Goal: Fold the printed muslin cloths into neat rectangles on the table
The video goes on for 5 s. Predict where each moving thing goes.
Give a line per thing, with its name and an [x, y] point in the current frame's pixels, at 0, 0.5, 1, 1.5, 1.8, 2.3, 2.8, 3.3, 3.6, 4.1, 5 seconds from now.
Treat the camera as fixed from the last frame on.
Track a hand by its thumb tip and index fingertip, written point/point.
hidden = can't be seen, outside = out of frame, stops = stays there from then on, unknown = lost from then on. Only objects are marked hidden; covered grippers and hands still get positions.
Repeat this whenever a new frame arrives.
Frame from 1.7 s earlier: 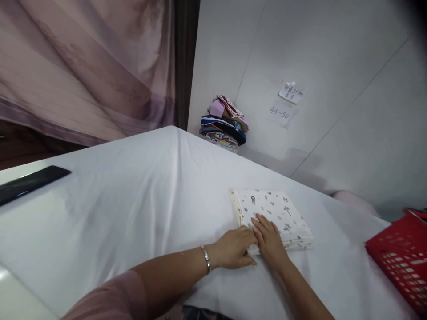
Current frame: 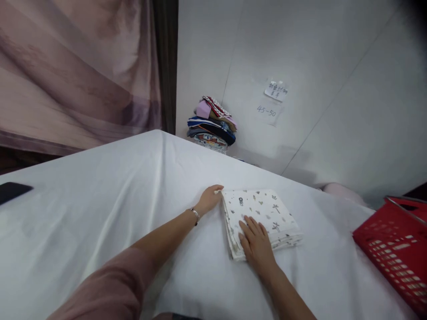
folded white printed muslin cloth: [260, 221] [260, 221] [256, 221] [258, 221] [252, 216] [253, 222] [233, 221] [232, 215] stops
left hand: [223, 194]/[225, 189] [236, 214]/[240, 205] [235, 213]/[236, 199] [233, 216]/[226, 195] [227, 204]/[226, 186] [226, 211]/[219, 194] [209, 190]/[209, 183] [246, 235]/[247, 217] [250, 248]/[252, 231] [252, 253]/[252, 237] [248, 267]/[256, 249]
right hand: [243, 235]/[239, 223] [241, 234]/[237, 222] [284, 219]/[285, 210] [285, 222]/[287, 214] [280, 231]/[285, 219] [277, 227]/[288, 217] [267, 244]/[266, 229] [274, 230]/[274, 215] [273, 227]/[271, 214] [274, 228]/[272, 218] [276, 227]/[272, 219]

